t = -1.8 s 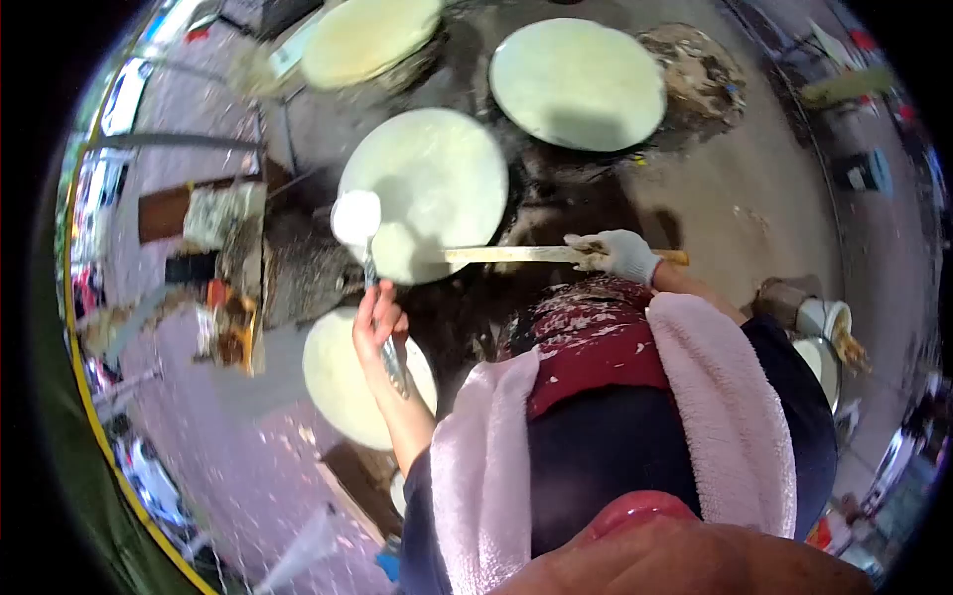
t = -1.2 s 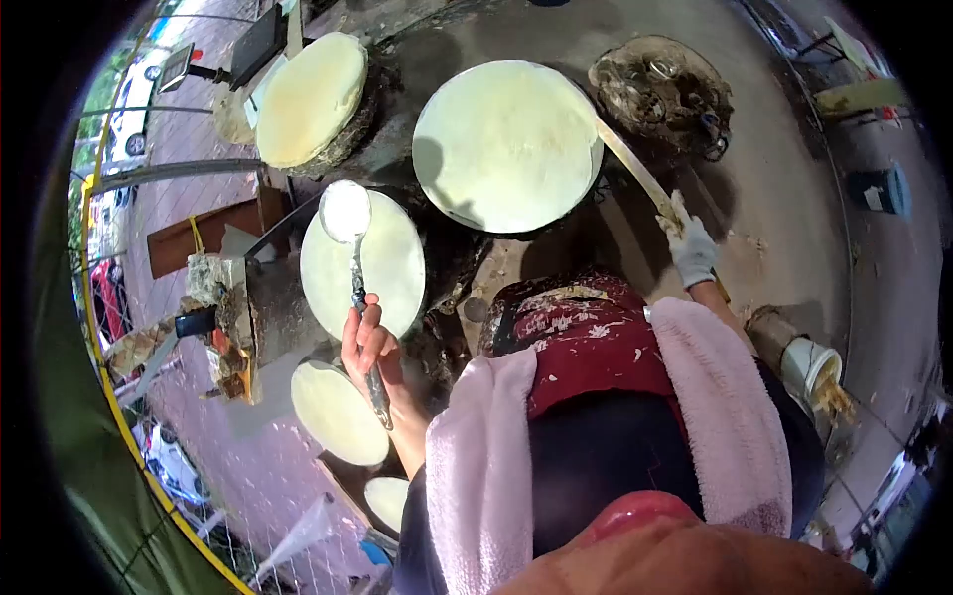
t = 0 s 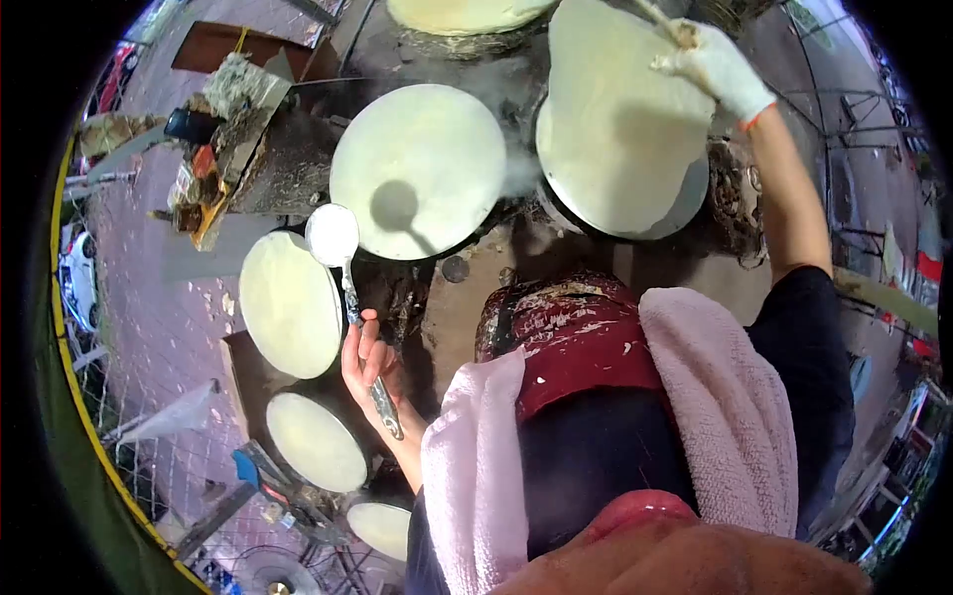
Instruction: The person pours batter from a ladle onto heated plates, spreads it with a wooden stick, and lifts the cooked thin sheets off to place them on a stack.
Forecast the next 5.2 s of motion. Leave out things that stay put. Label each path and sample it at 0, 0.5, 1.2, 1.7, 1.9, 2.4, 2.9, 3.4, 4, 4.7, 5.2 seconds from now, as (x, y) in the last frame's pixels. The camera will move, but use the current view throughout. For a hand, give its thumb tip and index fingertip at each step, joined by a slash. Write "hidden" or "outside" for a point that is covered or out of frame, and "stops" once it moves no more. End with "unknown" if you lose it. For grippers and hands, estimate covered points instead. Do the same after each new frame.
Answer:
metal ladle: (350, 295) (342, 365) (497, 487) (669, 535) (671, 510) (647, 489) (689, 480) (701, 587) (668, 477) (682, 146) (582, 174)
long wooden stick: (655, 15) (536, 14) (443, 32) (477, 312) (587, 458) (642, 461) (689, 443) (665, 488) (675, 301) (706, 150) (678, 142)
thin round cooked sheet: (622, 119) outside outside stops
left hand: (354, 331)/(373, 316) (362, 399)/(373, 377) (525, 511)/(523, 488) (675, 531)/(671, 524) (680, 499)/(681, 495) (655, 485)/(659, 480) (690, 481)/(690, 478) (703, 586)/(702, 583) (669, 481)/(680, 473) (690, 150)/(692, 160) (602, 207)/(600, 214)
right hand: (668, 55)/(663, 30) outside (479, 10)/(469, 5) (557, 284)/(533, 266) (636, 419)/(610, 426) (682, 439)/(660, 439) (712, 415)/(701, 416) (719, 432)/(703, 437) (729, 316)/(718, 298) (731, 192)/(727, 175) (708, 183)/(704, 173)

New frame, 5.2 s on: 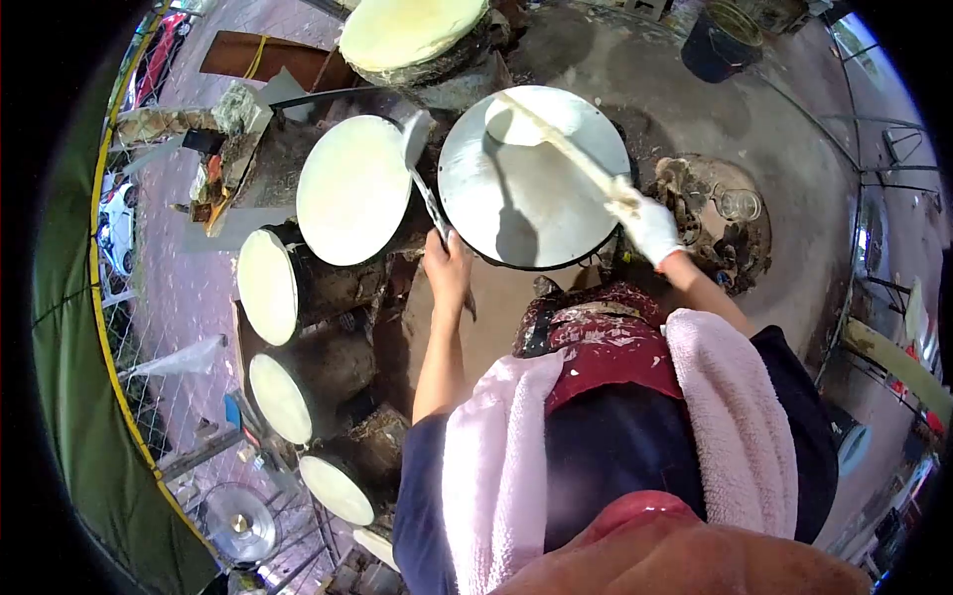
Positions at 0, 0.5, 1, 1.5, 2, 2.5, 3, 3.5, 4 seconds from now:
metal ladle: (430, 201) (393, 282) (428, 311) (448, 326) (435, 263) (492, 291) (428, 329) (423, 391) (485, 353)
long wooden stick: (578, 156) (577, 138) (537, 146) (522, 173) (544, 192) (557, 208) (497, 262) (578, 239) (579, 238)
left hand: (451, 233)/(452, 239) (427, 300)/(434, 303) (455, 323)/(464, 325) (474, 336)/(481, 343) (457, 283)/(454, 293) (505, 329)/(497, 334) (463, 364)/(460, 369) (453, 409)/(457, 415) (518, 375)/(523, 383)
right hand: (614, 204)/(619, 192) (618, 195)/(619, 182) (606, 174)/(601, 170) (602, 170)/(588, 165) (616, 168)/(601, 165) (626, 184)/(612, 185) (512, 279)/(516, 291) (575, 261)/(580, 275) (623, 254)/(631, 255)

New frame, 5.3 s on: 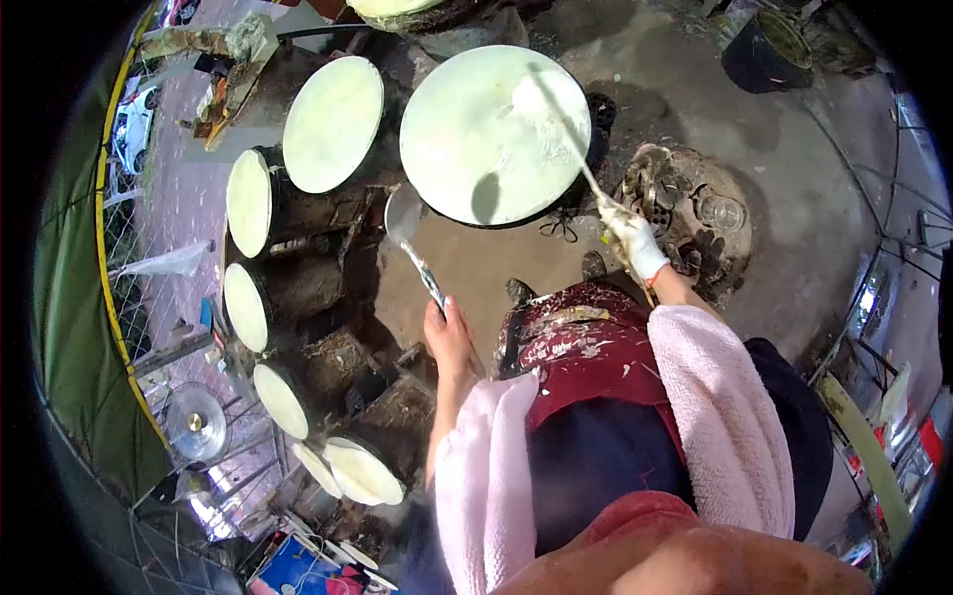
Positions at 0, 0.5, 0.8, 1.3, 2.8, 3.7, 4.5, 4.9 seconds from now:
metal ladle: (421, 268) (482, 140) (473, 178) (412, 226) (204, 333) (185, 311) (186, 263) (189, 229)
long wooden stick: (585, 171) (597, 170) (534, 173) (573, 169) (253, 163) (192, 191) (194, 12) outside
thin round cooked sheet: (249, 201) (249, 201) (249, 201) (249, 201) (249, 201) (225, 218) (263, 42) outside
left hand: (449, 295)/(454, 305) (492, 136)/(497, 145) (486, 184)/(492, 191) (408, 252)/(423, 256) (209, 349)/(206, 339) (187, 323)/(188, 316) (185, 273)/(188, 268) (184, 244)/(188, 239)
right hand: (611, 209)/(608, 195) (612, 232)/(614, 216) (564, 237)/(563, 225) (587, 215)/(585, 205) (267, 169)/(272, 152) (202, 201)/(205, 196) (207, 26)/(211, 20) outside

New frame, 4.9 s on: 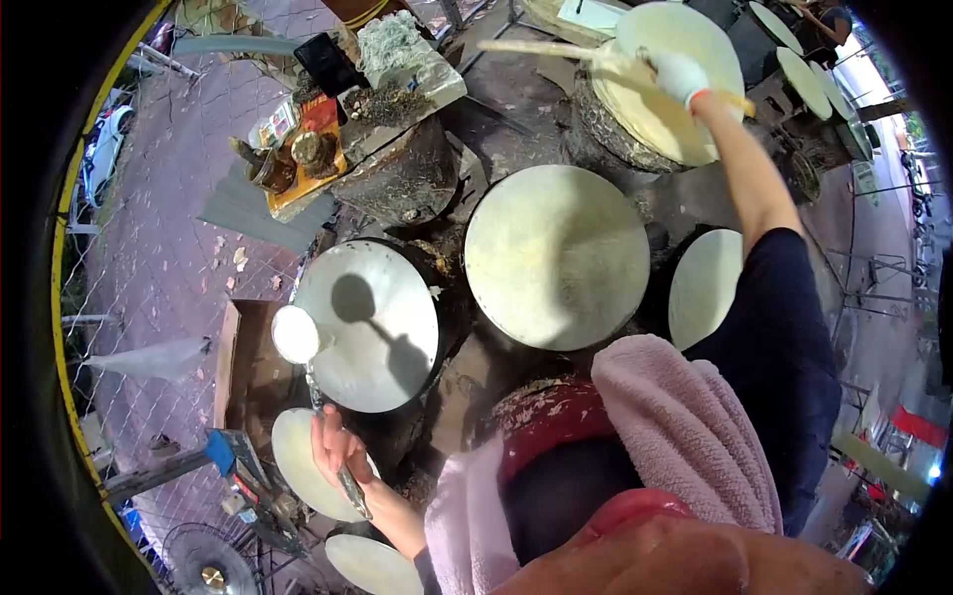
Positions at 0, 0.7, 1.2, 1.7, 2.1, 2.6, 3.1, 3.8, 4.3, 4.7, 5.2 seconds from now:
metal ladle: (316, 394) (315, 341) (326, 330) (284, 425) (308, 453) (334, 465) (340, 463) (358, 445) (323, 478) (336, 517) (345, 512)
long wooden stick: (603, 57) (573, 92) (391, 302) (365, 339) (357, 339) (358, 317) (343, 307) (377, 362) (363, 407) (402, 387) (413, 357)
left hand: (308, 423)/(321, 417) (321, 359)/(339, 358) (341, 355)/(329, 355) (307, 443)/(307, 439) (330, 468)/(334, 468) (355, 477)/(361, 480) (358, 475)/(362, 477) (379, 473)/(375, 475) (351, 502)/(352, 500) (361, 532)/(365, 530) (372, 522)/(377, 521)
right hand: (654, 68)/(645, 59) (630, 119)/(628, 93) (425, 339)/(432, 314) (401, 362)/(403, 344) (405, 363)/(406, 349) (397, 319)/(395, 307) (388, 298)/(382, 290) (417, 331)/(412, 323) (387, 419)/(396, 419) (405, 409)/(421, 405) (438, 379)/(450, 373)

